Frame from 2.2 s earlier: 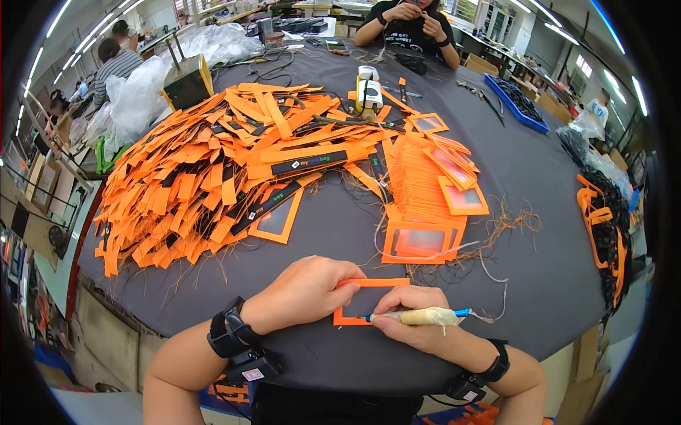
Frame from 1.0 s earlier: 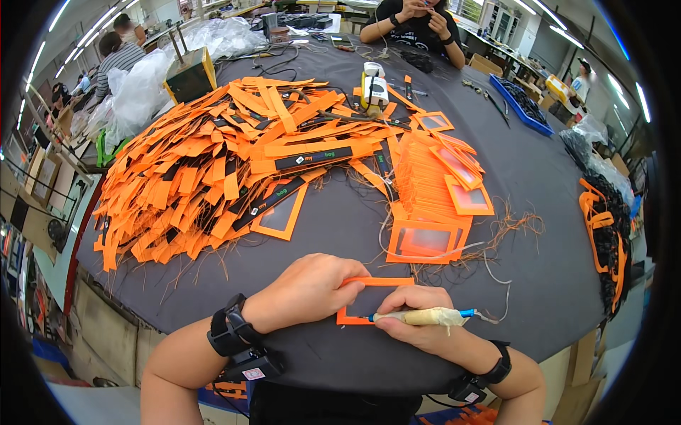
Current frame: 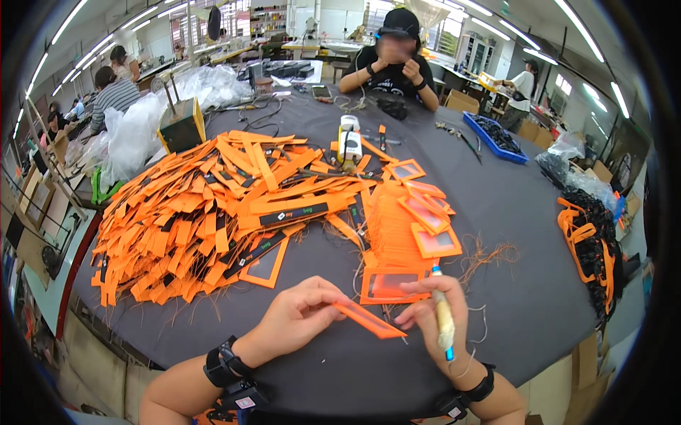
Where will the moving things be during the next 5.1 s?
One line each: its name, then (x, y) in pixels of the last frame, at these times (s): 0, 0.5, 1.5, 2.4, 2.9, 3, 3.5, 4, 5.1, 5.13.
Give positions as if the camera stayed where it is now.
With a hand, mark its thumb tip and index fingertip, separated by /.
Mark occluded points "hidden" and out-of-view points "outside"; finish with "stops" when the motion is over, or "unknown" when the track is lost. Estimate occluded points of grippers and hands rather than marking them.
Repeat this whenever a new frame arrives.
tape-wrapped blue heat pen: (443, 314) (430, 325) (488, 281) (526, 237) (518, 243) (518, 244) (497, 269) (473, 288) (448, 281) (448, 281)
orange-framed clear window patch: (369, 319) (362, 320) (298, 352) (295, 294) (298, 301) (294, 308) (278, 295) stops
orange-framed clear window patch: (265, 261) (265, 261) (274, 274) (280, 305) (287, 312) (277, 324) (266, 309) stops
orange-framed clear window patch: hidden hidden hidden (492, 211) (487, 218) (486, 219) (444, 246) (385, 287) (379, 289) (379, 289)
left hand: (336, 310)/(350, 305) (335, 312)/(352, 298) (296, 329)/(284, 322) (282, 287)/(294, 280) (311, 314)/(309, 273) (306, 317)/(305, 281) (379, 292)/(384, 278) (369, 281)/(380, 282) (364, 278)/(374, 284) (364, 278)/(374, 284)
right hand: (418, 305)/(424, 285) (390, 323)/(407, 294) (458, 269)/(465, 250) (499, 225)/(506, 215) (495, 231)/(503, 220) (494, 232)/(502, 221) (463, 262)/(473, 243) (453, 265)/(444, 253) (426, 277)/(425, 282) (426, 277)/(424, 282)

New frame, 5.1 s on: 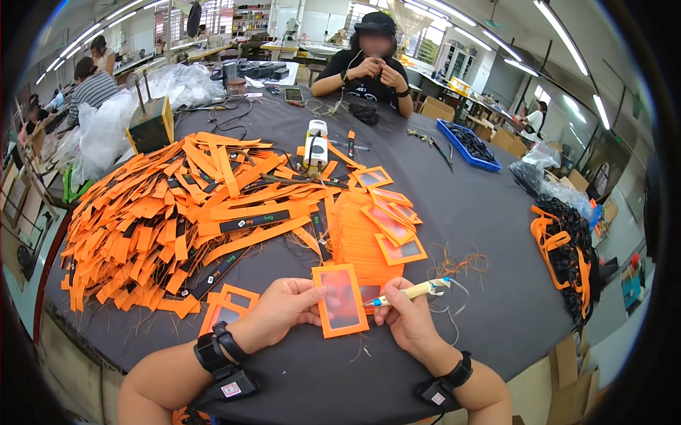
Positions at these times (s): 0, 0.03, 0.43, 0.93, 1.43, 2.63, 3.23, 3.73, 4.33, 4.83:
tape-wrapped blue heat pen: (411, 292) (411, 292) (410, 294) (409, 294) (410, 295) (398, 327) stops
orange-framed clear window patch: (339, 300) (339, 300) (339, 300) (340, 300) (340, 300) (345, 330) stops
left hand: (324, 288)/(334, 294) (324, 288)/(334, 294) (325, 288)/(334, 293) (324, 289)/(334, 295) (326, 288)/(336, 293) (342, 318)/(344, 328) stops
right hand: (388, 288)/(387, 293) (388, 288)/(387, 293) (385, 291)/(385, 297) (386, 290)/(386, 296) (388, 291)/(388, 296) (361, 319)/(366, 305) stops

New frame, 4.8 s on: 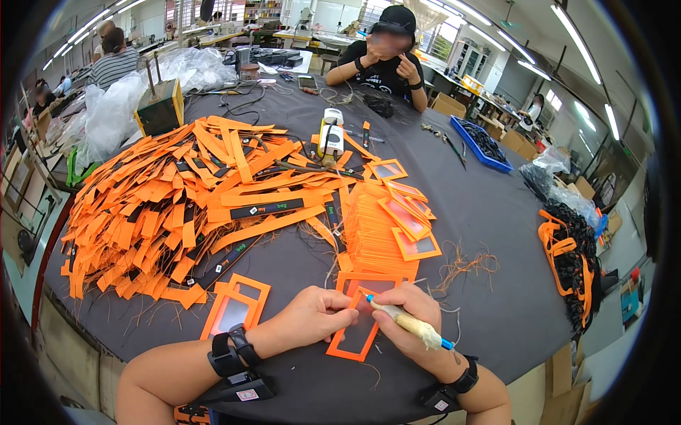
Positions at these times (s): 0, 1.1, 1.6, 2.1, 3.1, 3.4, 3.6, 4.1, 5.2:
tape-wrapped blue heat pen: (410, 323) (410, 323) (411, 324) (413, 321) (420, 321) (399, 334) (395, 339) stops
right hand: (373, 314)/(380, 300) (374, 313)/(380, 300) (374, 317)/(380, 302) (375, 313)/(382, 299) (385, 322)/(383, 319) (361, 341)/(364, 336) (357, 346)/(359, 338) stops

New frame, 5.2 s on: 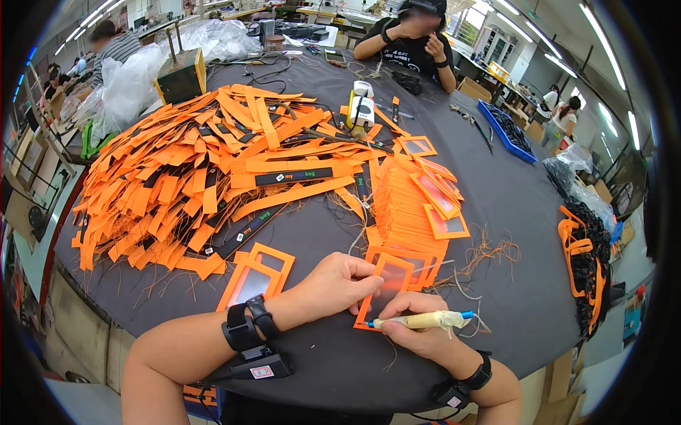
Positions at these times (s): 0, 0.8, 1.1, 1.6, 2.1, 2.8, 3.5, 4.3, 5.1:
tape-wrapped blue heat pen: (420, 320) (449, 297) (447, 321) (430, 317) (414, 323) (427, 307) (421, 313) (421, 314) (437, 292)
orange-framed clear window patch: (384, 291) (393, 254) (376, 308) (339, 326) (347, 326) (335, 324) (337, 324) (336, 323) (329, 322)
left hand: (382, 281)/(381, 293) (372, 245)/(387, 242) (349, 292)/(359, 289) (317, 323)/(348, 300) (367, 337)/(373, 323) (358, 325)/(355, 322) (364, 322)/(355, 320) (365, 321)/(357, 318) (270, 413)/(278, 392)
right hand: (381, 325)/(385, 319) (413, 291)/(432, 267) (419, 308)/(436, 302) (402, 325)/(410, 297) (385, 331)/(391, 303) (387, 322)/(388, 320) (380, 328)/(383, 324) (379, 329)/(383, 324) (407, 297)/(407, 301)

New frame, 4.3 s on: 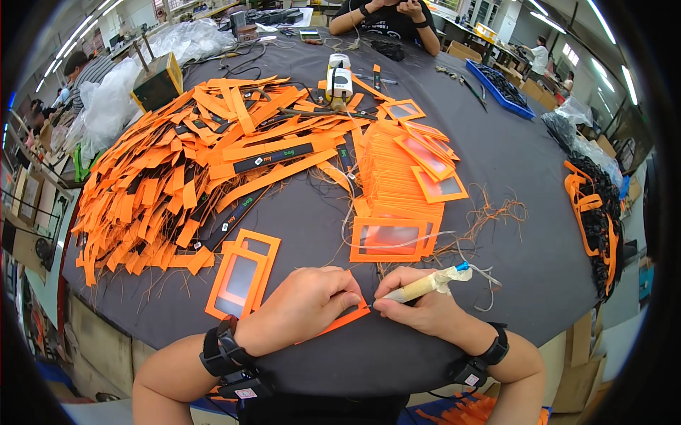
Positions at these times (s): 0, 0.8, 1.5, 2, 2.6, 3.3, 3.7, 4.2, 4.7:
tape-wrapped blue heat pen: (420, 287) (436, 261) (417, 281) (416, 281) (441, 261) (522, 240) (591, 219) (583, 252) (518, 267)
orange-framed clear window patch: (331, 305) (322, 305) (325, 303) (326, 303) (328, 304) (250, 275) (201, 272) stops
orange-framed clear window patch: (388, 238) (388, 238) (388, 238) (388, 238) (388, 238) (388, 238) (388, 238) (391, 244) (372, 313)
left hand: (360, 299)/(352, 297) (266, 405)/(273, 382) (319, 338)/(314, 302) unknown
right hand: (377, 307)/(381, 301) (403, 270)/(404, 274) (376, 297)/(379, 297) (374, 300)/(378, 296) (405, 269)/(405, 272) (496, 231)/(493, 236) (589, 202)/(574, 212) (554, 258)/(550, 255) (474, 246)/(460, 240)

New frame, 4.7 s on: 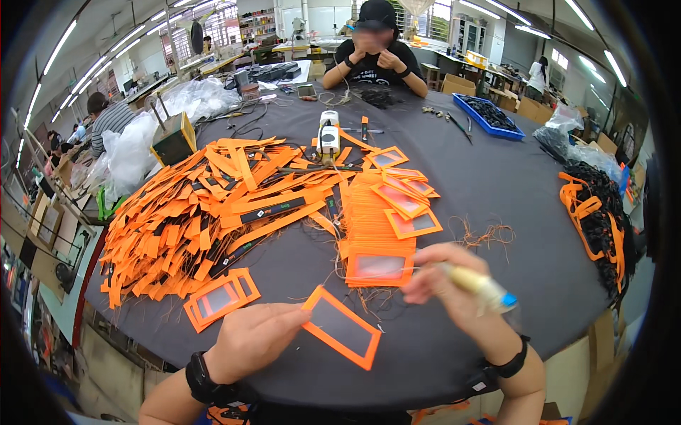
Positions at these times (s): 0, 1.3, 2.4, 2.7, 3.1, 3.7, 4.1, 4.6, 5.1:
tape-wrapped blue heat pen: (473, 284) (435, 310) (417, 299) (418, 300) (420, 295) (412, 322) (423, 327) (409, 319) (395, 314)
orange-framed clear window patch: (339, 326) (369, 328) (342, 345) (342, 345) (342, 345) (355, 337) (351, 341) (341, 348) (343, 348)
left hand: (300, 324)/(307, 312) (339, 330)/(333, 323) (326, 319)/(338, 315) (329, 320)/(338, 316) (330, 319)/(340, 316) (339, 327)/(349, 325) (338, 327)/(347, 328) (330, 330)/(328, 321) (331, 321)/(328, 317)
right hand: (426, 269)/(416, 266) (407, 295)/(391, 285) (391, 296)/(390, 297) (393, 297)/(392, 297) (402, 289)/(394, 290) (373, 315)/(378, 299) (383, 322)/(375, 289) (367, 315)/(374, 308) (355, 315)/(362, 315)

